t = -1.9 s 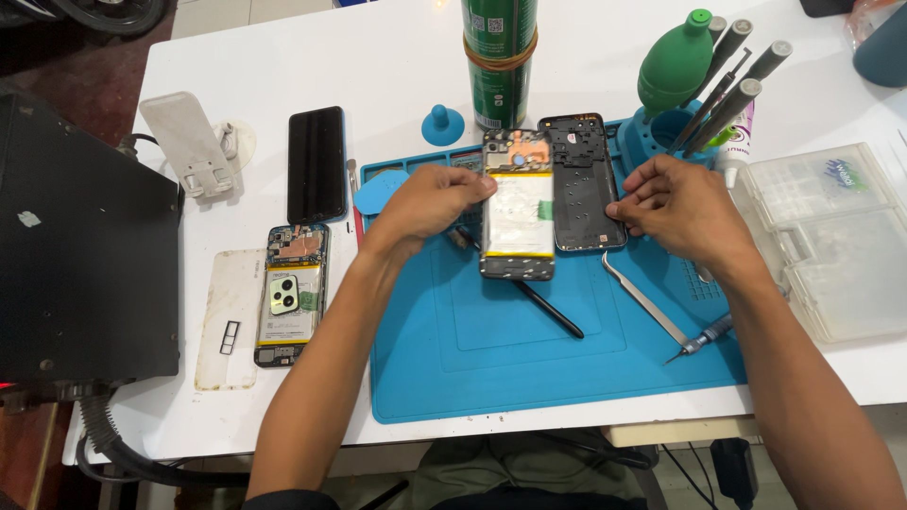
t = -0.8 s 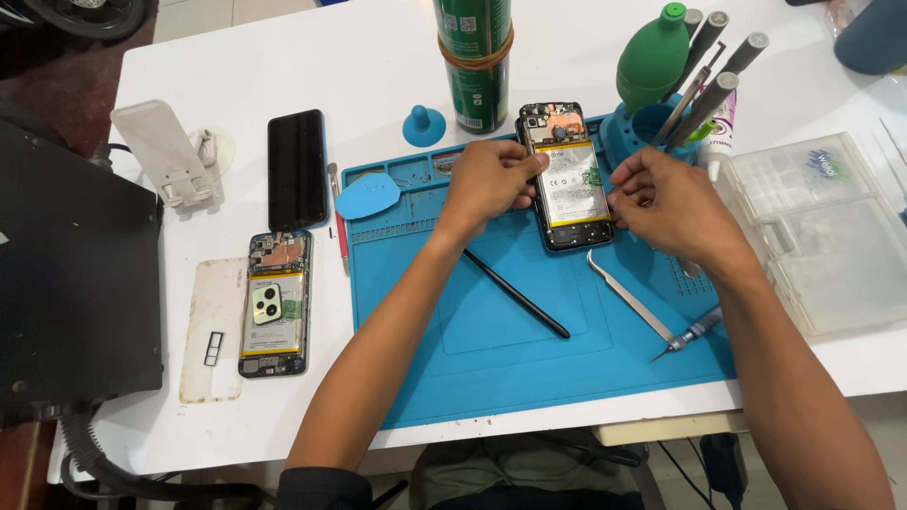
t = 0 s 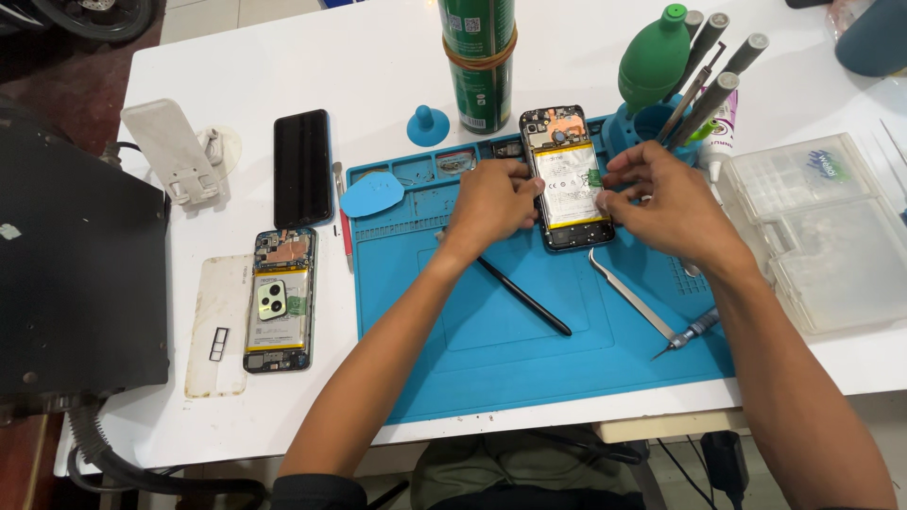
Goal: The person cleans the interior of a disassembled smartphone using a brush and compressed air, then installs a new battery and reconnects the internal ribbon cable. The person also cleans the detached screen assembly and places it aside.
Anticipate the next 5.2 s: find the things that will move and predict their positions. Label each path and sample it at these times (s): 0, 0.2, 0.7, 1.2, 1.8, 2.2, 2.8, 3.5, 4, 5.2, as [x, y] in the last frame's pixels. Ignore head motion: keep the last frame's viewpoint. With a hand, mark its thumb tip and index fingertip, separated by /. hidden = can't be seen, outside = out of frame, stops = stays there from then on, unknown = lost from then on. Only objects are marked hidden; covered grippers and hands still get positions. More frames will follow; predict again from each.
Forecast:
opened phone with exposed battery: [567, 177] [571, 173] [575, 159] stops
black-handled brush: [509, 285] [509, 285] [509, 285] [509, 285] [496, 281] [435, 250] [417, 250] [406, 206] [443, 277] [440, 280]
left hand: [542, 182]/[537, 178] [545, 180]/[540, 171] [550, 162]/[546, 160] [539, 165]/[530, 162] [448, 246]/[427, 265] [431, 233]/[445, 233] [416, 263]/[424, 224] [407, 206]/[422, 195] [460, 276]/[431, 243] [434, 212]/[435, 199]
right hand: [601, 201]/[617, 173] [602, 200]/[620, 168] [617, 175]/[632, 159] [589, 184]/[597, 174] [519, 326]/[542, 311] [511, 314]/[504, 295] [466, 202]/[461, 193] [485, 204]/[477, 197] [533, 223]/[538, 217] [483, 204]/[484, 196]

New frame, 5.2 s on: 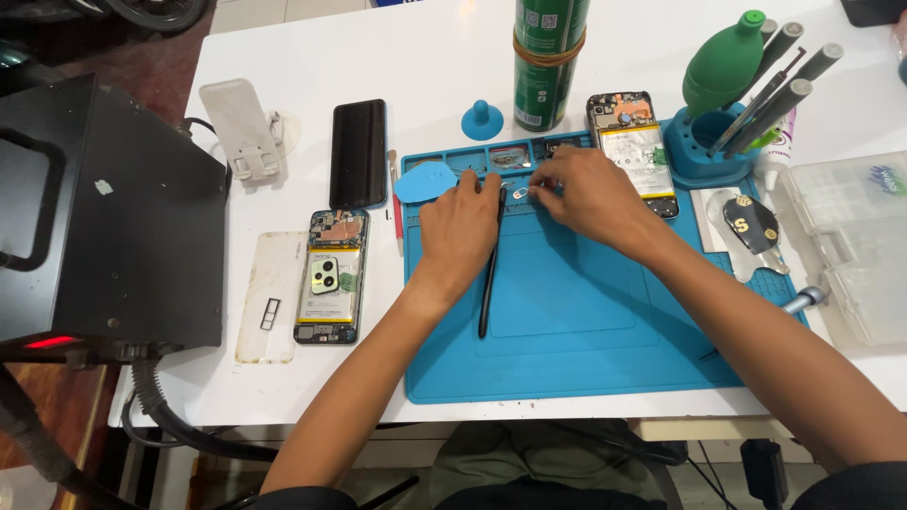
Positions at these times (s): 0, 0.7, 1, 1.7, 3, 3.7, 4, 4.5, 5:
curved silver tweezers: hidden hidden hidden hidden [561, 222] [568, 238] [646, 271] [723, 271] [726, 269]
blue-grey precision screwdriver: [782, 312] [782, 312] [782, 312] [782, 312] [782, 312] [782, 312] [782, 312] [768, 340] [801, 287]
left hand: [488, 199]/[489, 186] [488, 188]/[492, 182] [492, 186]/[493, 181] [502, 191]/[501, 187] [578, 224]/[576, 221] [574, 246]/[572, 237] [642, 265]/[632, 262] [726, 249]/[709, 255] [722, 266]/[702, 269]
right hand: [536, 194]/[538, 187] [531, 197]/[534, 189] [532, 199]/[535, 191] [533, 198]/[533, 193] [580, 240]/[583, 237] [716, 247]/[734, 259] [645, 307]/[655, 285] [741, 311]/[739, 291] [792, 317]/[794, 295]

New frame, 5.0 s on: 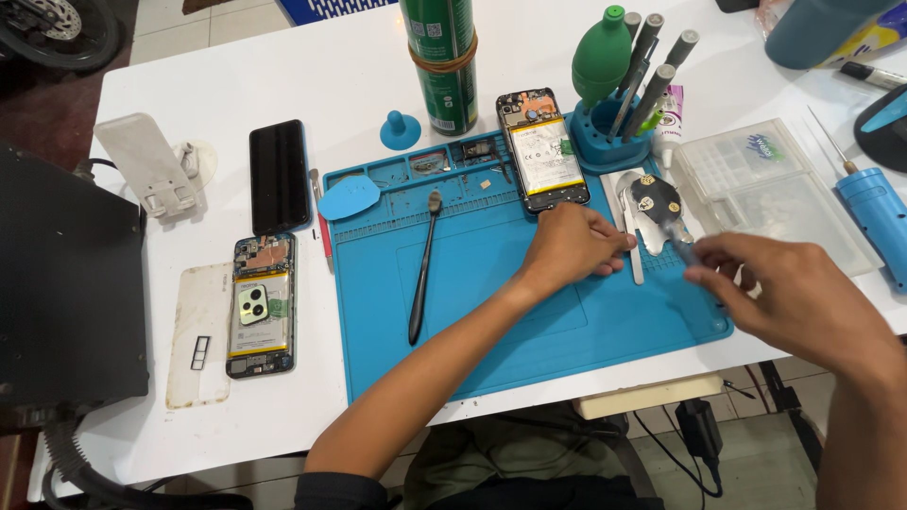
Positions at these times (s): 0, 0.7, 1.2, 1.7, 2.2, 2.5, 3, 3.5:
opened phone with exposed battery: [541, 150] [541, 150] [541, 150] [541, 150] [538, 150] [536, 143] [545, 132] [547, 129]
black-handled brush: [424, 268] [424, 268] [424, 268] [424, 268] [417, 251] [450, 245] [485, 279] [481, 247]
blue-grey precision screwdriver: [685, 251] [642, 116] [611, 83] stops
left hand: [632, 241]/[618, 246] [615, 155]/[619, 127] [598, 116]/[598, 97] [564, 151]/[551, 139] [423, 265]/[415, 263] [438, 271]/[446, 237] [471, 298]/[490, 265] [464, 269]/[481, 243]
right hand: [695, 280]/[697, 259] [635, 134]/[651, 116] [619, 116]/[626, 113] [599, 147]/[606, 139] [521, 227]/[525, 147] [535, 215]/[535, 155] [540, 190]/[551, 145] [541, 189]/[553, 146]

